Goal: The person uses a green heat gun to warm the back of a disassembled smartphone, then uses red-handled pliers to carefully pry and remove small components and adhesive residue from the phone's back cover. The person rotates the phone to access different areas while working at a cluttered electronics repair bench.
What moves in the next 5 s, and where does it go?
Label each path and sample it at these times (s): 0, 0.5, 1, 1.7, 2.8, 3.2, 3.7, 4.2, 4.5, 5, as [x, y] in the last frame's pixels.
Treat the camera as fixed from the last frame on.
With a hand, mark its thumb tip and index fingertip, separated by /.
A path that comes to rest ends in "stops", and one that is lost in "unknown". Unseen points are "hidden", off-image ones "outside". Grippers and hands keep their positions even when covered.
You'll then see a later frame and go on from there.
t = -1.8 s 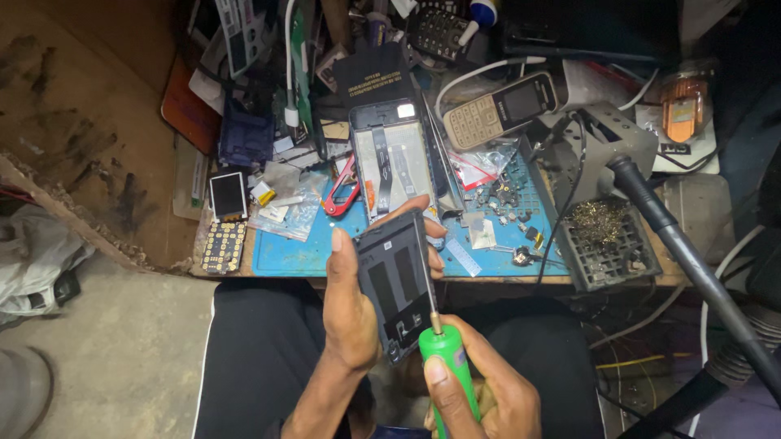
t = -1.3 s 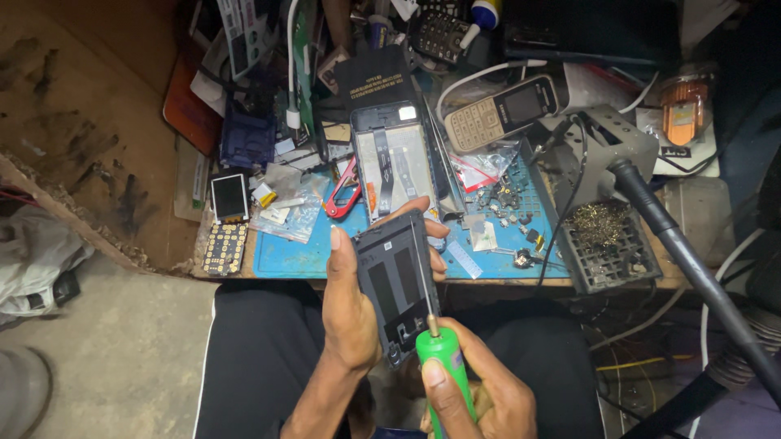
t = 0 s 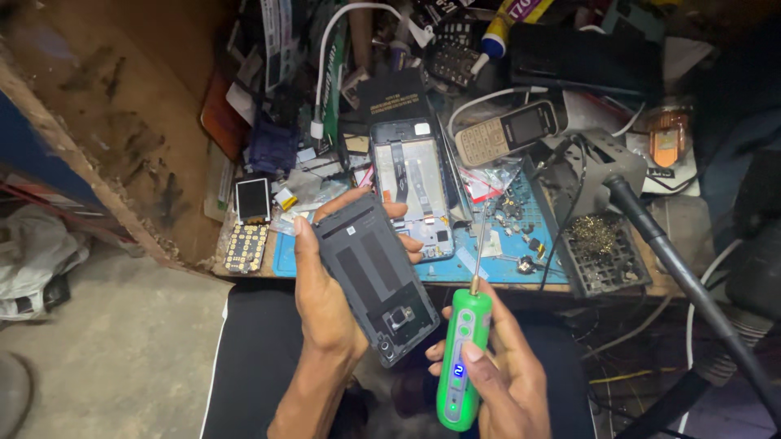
dark grey phone back cover: [376, 279] [381, 286] [383, 283] [387, 285] [362, 281] [355, 278] [353, 279] [357, 293] [397, 297] [433, 312]
green electric tool with metal tip: [464, 354] [484, 243] [448, 192] [467, 155] [465, 164] stops
red-handled snips: [364, 180] [364, 180] [364, 180] [364, 180] [364, 180] [366, 162] [371, 131] [378, 86] [457, 216] [484, 277]
left hand: [293, 223]/[367, 193] [316, 221]/[386, 199] [311, 223]/[388, 202] [324, 224]/[394, 206] [266, 241]/[347, 215] [261, 246]/[336, 217] [258, 234]/[347, 217] [268, 227]/[348, 215] [317, 231]/[414, 229] [405, 250]/[467, 268]
right hand: [471, 344]/[481, 284] [465, 257]/[502, 188] [438, 214]/[435, 162] [473, 178]/[454, 124] [378, 198]/[348, 186] [357, 210]/[344, 199] [351, 218]/[340, 210] [381, 89]/[392, 56] [519, 236]/[519, 198] [480, 308]/[497, 263]

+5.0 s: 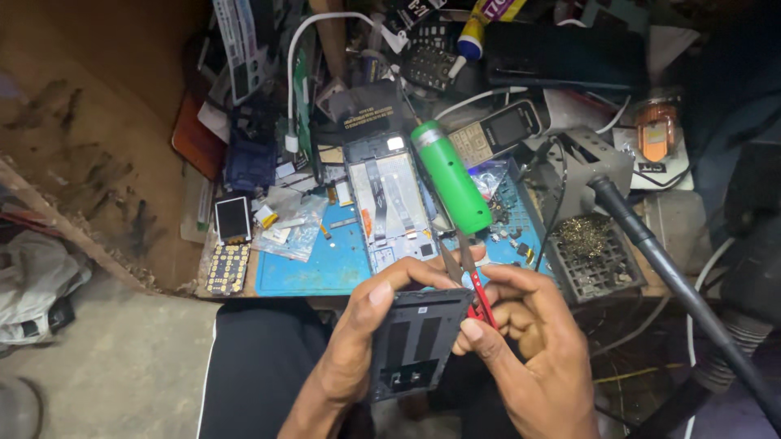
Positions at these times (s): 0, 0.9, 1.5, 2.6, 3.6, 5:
dark grey phone back cover: [415, 341] [381, 314] [406, 328] [434, 312] [395, 326] [349, 244]
red-handled snips: [475, 293] [497, 379] [505, 361] [496, 394] [523, 340] [426, 358]
left hand: [381, 278]/[452, 289] [305, 247]/[388, 233] [362, 248]/[433, 256] [465, 334]/[467, 287] [317, 243]/[414, 233] [281, 257]/[388, 225]
right hand: [471, 327]/[488, 278] [493, 396]/[507, 348] [516, 365]/[499, 331] [520, 390]/[487, 368] [561, 335]/[505, 304] [402, 357]/[415, 320]

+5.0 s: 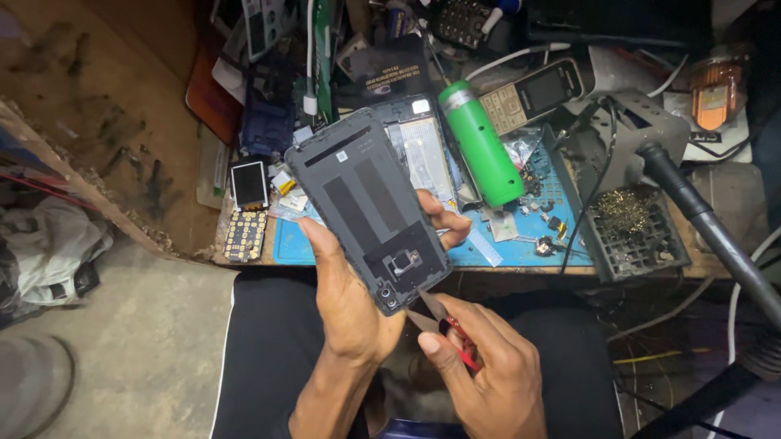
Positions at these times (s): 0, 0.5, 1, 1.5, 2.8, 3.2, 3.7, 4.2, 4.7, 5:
left hand: [297, 221]/[412, 191] [299, 226]/[412, 191] [302, 224]/[411, 192] [307, 224]/[414, 193] [314, 225]/[419, 197] [304, 224]/[407, 194] [301, 227]/[407, 199] [295, 224]/[405, 188] [309, 225]/[420, 198] [311, 224]/[420, 201]
right hand: [423, 332]/[438, 294] [429, 326]/[440, 296] [426, 334]/[440, 299] [427, 330]/[438, 298] [433, 325]/[442, 306] [436, 329]/[445, 307] [437, 330]/[449, 311] [429, 330]/[446, 302] stops

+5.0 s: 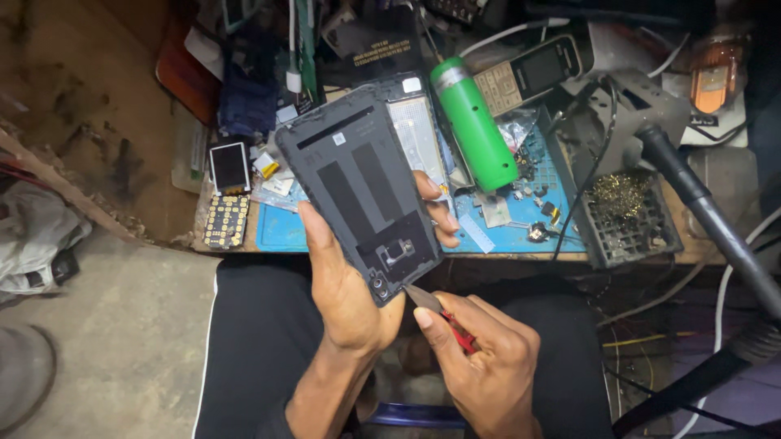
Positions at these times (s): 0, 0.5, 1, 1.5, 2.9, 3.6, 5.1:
dark grey phone back cover: [359, 196] [355, 202] [342, 183] [357, 191] [348, 192] [349, 194] [337, 195]
red-handled snips: [444, 318] [446, 321] [452, 325] [443, 319] [442, 319] [433, 327] [436, 298]
left hand: [292, 209]/[409, 184] [288, 208]/[398, 184] [270, 197]/[387, 161] [287, 201]/[411, 180] [281, 200]/[392, 165] [283, 205]/[390, 169] [266, 218]/[375, 166]
right hand: [423, 310]/[432, 293] [423, 314]/[438, 299] [432, 317]/[443, 298] [416, 314]/[430, 291] [417, 316]/[432, 287] [410, 320]/[418, 296] [433, 309]/[422, 309]

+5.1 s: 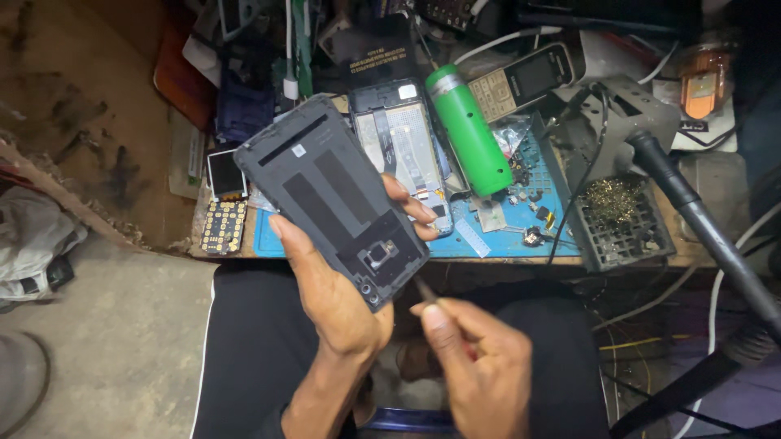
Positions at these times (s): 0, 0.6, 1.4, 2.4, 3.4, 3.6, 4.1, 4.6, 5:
dark grey phone back cover: [333, 201] [336, 203] [338, 205] [334, 197] [367, 207] [347, 199] [351, 197] [354, 202] [346, 201]
red-handled snips: [434, 302] [435, 326] [434, 323] [439, 307] [465, 323] [450, 290] [450, 312] [453, 312] [457, 315]
left hand: [263, 225]/[372, 172] [273, 227]/[376, 175] [275, 224]/[389, 183] [261, 210]/[367, 165] [295, 196]/[410, 181] [276, 201]/[386, 169] [284, 207]/[401, 173] [287, 213]/[399, 178] [280, 210]/[388, 172]
right hand: [431, 314]/[420, 314] [408, 320]/[423, 290] [416, 318]/[414, 302] [433, 319]/[417, 300] [497, 295]/[424, 309] [458, 306]/[432, 294] [421, 307]/[436, 278] [430, 304]/[441, 281] [434, 304]/[444, 284]

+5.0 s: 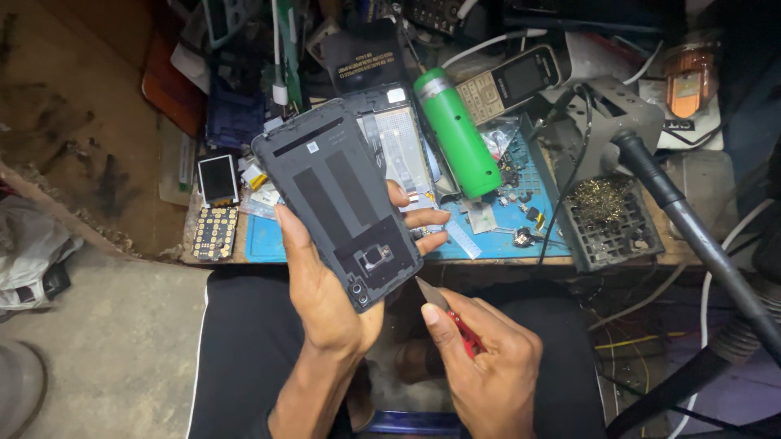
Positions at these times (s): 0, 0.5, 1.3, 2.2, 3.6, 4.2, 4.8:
dark grey phone back cover: [337, 205] [342, 204] [338, 205] [336, 205] [345, 210] [371, 222] [345, 204]
red-handled snips: [451, 317] [446, 315] [454, 315] [437, 322] [425, 337] [465, 326] [422, 338]
left hand: [270, 214]/[380, 174] [275, 210]/[389, 183] [271, 212]/[378, 178] [269, 218]/[377, 178] [278, 216]/[381, 178] [304, 227]/[431, 200] [275, 215]/[385, 176]
right hand: [428, 306]/[438, 286] [422, 309]/[437, 282] [434, 306]/[437, 289] [413, 319]/[428, 288] [406, 333]/[413, 311] [437, 320]/[437, 291] [402, 340]/[410, 304]

